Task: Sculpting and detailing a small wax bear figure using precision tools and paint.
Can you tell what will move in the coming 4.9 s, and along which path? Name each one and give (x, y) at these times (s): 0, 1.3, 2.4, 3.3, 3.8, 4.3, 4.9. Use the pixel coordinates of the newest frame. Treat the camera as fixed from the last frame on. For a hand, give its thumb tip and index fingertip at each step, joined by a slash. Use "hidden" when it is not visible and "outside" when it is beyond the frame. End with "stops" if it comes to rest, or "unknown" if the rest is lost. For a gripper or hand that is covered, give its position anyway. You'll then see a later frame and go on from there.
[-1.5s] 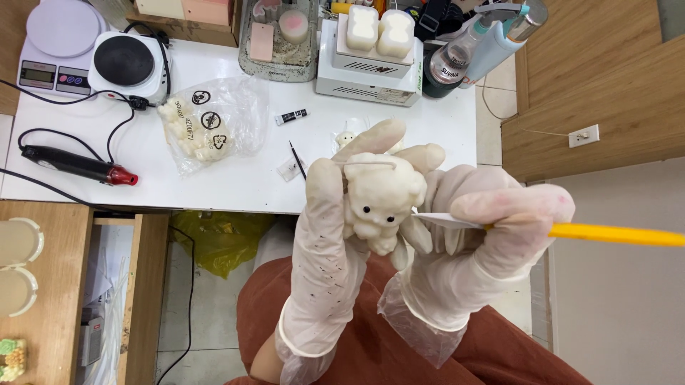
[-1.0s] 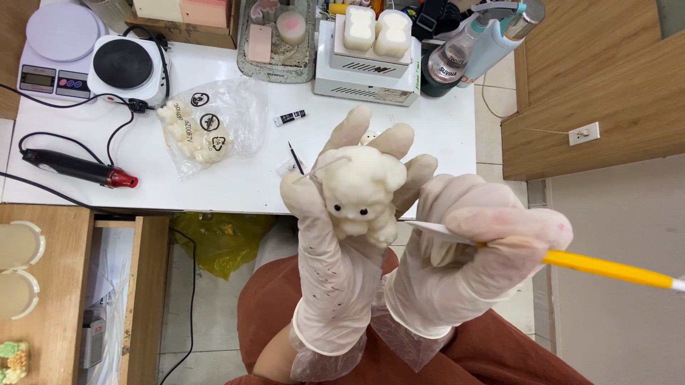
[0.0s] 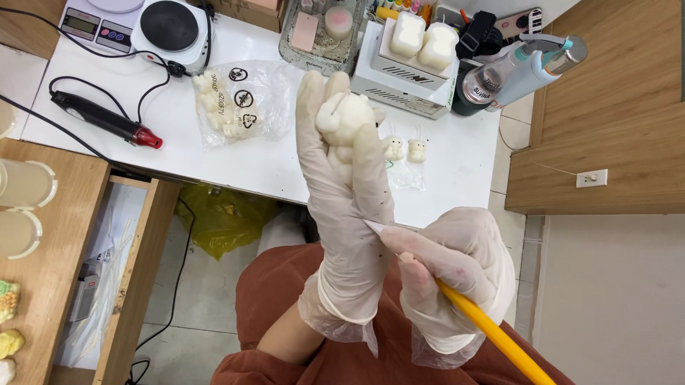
white wax bear figure: (348, 128) (435, 181) stops
yellow sculpting tool with white tips: (471, 311) (607, 259) (610, 260) (625, 266) (610, 268) stops
left hand: (370, 135)/(310, 87) (397, 173)/(427, 111) stops
right hand: (402, 245)/(399, 235) (578, 247)/(535, 218) (574, 244)/(521, 220) (576, 247)/(526, 225) (558, 242)/(514, 223) (554, 244)/(510, 224) (559, 242)/(517, 223)

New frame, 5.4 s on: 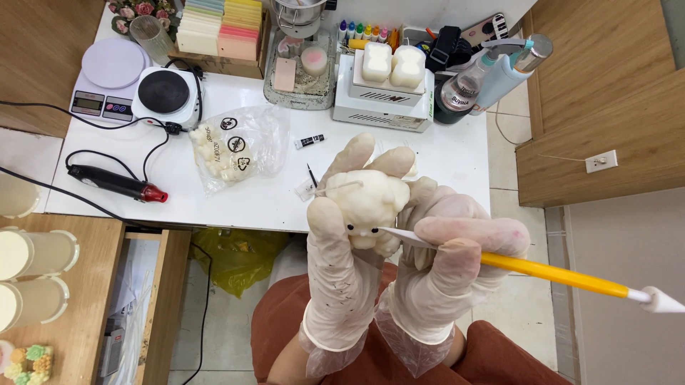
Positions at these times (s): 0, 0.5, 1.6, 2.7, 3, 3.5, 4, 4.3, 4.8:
white wax bear figure: (364, 209) (365, 209) (364, 208) (365, 209) (365, 208) (366, 207) (338, 193) (301, 166) (257, 166)
yellow sculpting tool with white tips: (522, 266) (521, 264) (521, 263) (523, 259) (524, 260) (523, 259) (495, 240) (421, 272) (387, 311)
left hand: (308, 210)/(360, 145) (308, 212)/(361, 145) (310, 205)/(361, 142) (308, 210)/(362, 145) (310, 208)/(363, 145) (312, 211)/(362, 144) (283, 198)/(325, 135) (292, 169)/(284, 131) (271, 165)/(226, 131)
right hand: (467, 250)/(447, 234) (468, 250)/(443, 234) (463, 249)/(439, 234) (472, 247)/(446, 233) (472, 249)/(447, 233) (472, 247)/(443, 235) (458, 231)/(433, 229) (367, 259)/(375, 247) (323, 258)/(321, 252)

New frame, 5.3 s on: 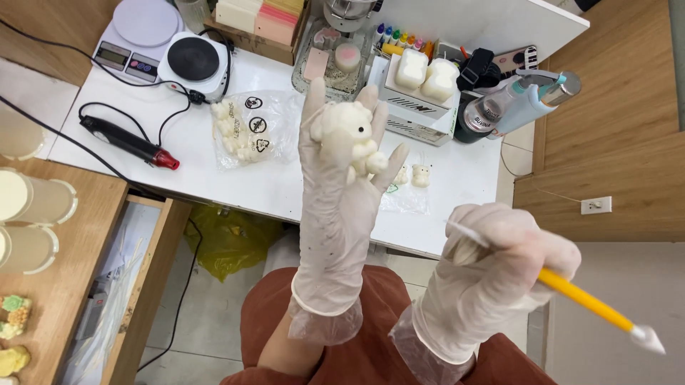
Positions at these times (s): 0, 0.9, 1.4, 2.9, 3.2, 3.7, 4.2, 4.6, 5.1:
white wax bear figure: (350, 137) (399, 187) (409, 200) (410, 202) (411, 204) (408, 204) (410, 206) (409, 205) (382, 180)
yellow sculpting tool with white tips: (554, 280) (534, 276) (542, 299) (545, 297) (547, 300) (548, 297) (547, 301) (545, 300) (536, 287)
left hand: (333, 152)/(317, 88) (344, 165)/(386, 120) (348, 181)/(400, 131) (349, 184)/(401, 142) (352, 184)/(400, 141) (349, 186)/(399, 140) (352, 186)/(403, 141) (354, 190)/(403, 140) (323, 158)/(368, 113)
right hand: (513, 271)/(502, 257) (492, 233)/(490, 234) (490, 258)/(497, 248) (492, 266)/(492, 250) (494, 266)/(497, 250) (493, 263)/(491, 247) (491, 265)/(486, 254) (487, 262)/(484, 254) (491, 258)/(486, 251)

